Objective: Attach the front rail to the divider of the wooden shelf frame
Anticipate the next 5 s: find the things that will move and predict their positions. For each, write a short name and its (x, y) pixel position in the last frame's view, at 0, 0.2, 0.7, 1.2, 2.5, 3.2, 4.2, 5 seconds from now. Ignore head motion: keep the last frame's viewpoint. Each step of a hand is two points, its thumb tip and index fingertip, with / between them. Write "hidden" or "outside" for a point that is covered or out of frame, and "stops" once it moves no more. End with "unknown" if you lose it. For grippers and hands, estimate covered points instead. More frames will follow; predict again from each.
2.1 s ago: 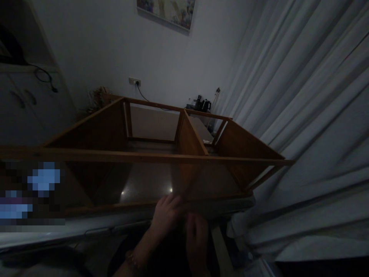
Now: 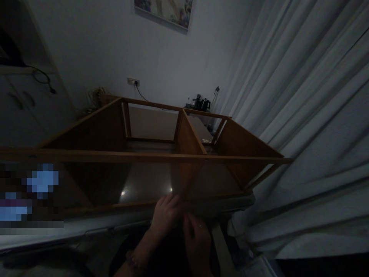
right hand: (187, 220)/(183, 217) (192, 215)/(181, 237) (188, 214)/(177, 232) (187, 218)/(185, 221) (189, 217)/(182, 223) (183, 223)/(190, 212) (187, 220)/(186, 216) (188, 220)/(188, 220)

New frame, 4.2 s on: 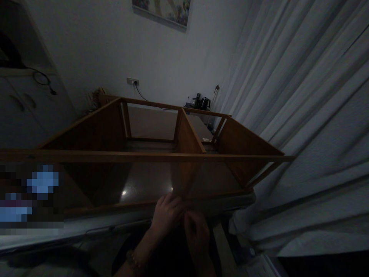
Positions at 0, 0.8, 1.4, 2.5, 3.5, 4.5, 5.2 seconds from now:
right hand: (188, 219)/(186, 215) (188, 219)/(188, 219) (188, 217)/(186, 219) (193, 218)/(189, 214) (187, 215)/(184, 222) (186, 217)/(181, 223) (189, 217)/(184, 229)

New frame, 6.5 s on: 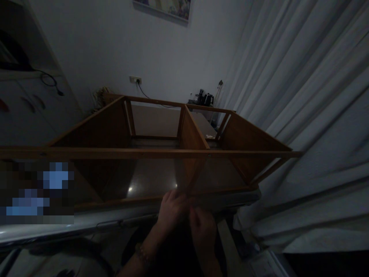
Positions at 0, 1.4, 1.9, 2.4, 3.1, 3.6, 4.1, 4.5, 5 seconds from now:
left hand: (190, 205)/(195, 197) (190, 205)/(194, 197) (189, 204)/(194, 199) (189, 204)/(194, 196) (188, 204)/(194, 195) (187, 204)/(194, 197) (188, 204)/(193, 198) (181, 204)/(185, 201) (198, 190)/(187, 171)
right hand: (192, 210)/(191, 220) (189, 214)/(190, 212) (194, 215)/(193, 209) (195, 210)/(190, 226) (196, 214)/(193, 205) (195, 214)/(192, 206) (193, 215)/(187, 213) stops

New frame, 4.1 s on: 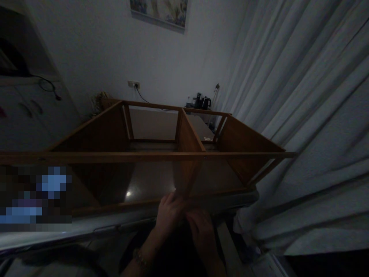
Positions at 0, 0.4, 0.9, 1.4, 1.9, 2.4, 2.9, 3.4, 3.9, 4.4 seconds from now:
left hand: (186, 207)/(191, 201) (179, 207)/(183, 203) (196, 192)/(185, 174) (187, 186)/(183, 171) (189, 186)/(188, 172) (191, 184)/(190, 171) (191, 193)/(188, 175) stops
right hand: (191, 218)/(186, 216) (190, 217)/(186, 217) (191, 214)/(186, 216) (190, 214)/(186, 218) (190, 214)/(186, 217) (190, 215)/(187, 218) (195, 216)/(186, 212) (191, 216)/(185, 214) (189, 217)/(186, 213) (191, 212)/(192, 221)

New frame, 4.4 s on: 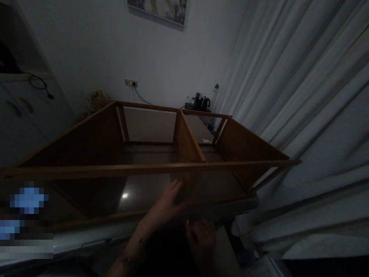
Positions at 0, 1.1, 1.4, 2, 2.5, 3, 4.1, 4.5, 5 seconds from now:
right hand: (189, 222)/(189, 233) (192, 223)/(187, 216) (185, 227)/(184, 222) (189, 224)/(189, 214) (190, 225)/(191, 217) (189, 225)/(186, 225) (190, 223)/(191, 217) (189, 221)/(179, 236) (191, 224)/(187, 241)

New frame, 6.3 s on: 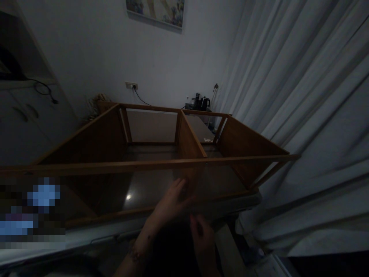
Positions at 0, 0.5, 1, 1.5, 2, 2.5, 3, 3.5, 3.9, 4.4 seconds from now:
right hand: (192, 218)/(191, 228) (192, 219)/(192, 226) (190, 221)/(186, 215) (190, 223)/(184, 217) (193, 226)/(185, 221) (187, 228)/(183, 222) (194, 225)/(190, 215) (193, 226)/(188, 218) (189, 221)/(189, 221) (199, 215)/(197, 209)

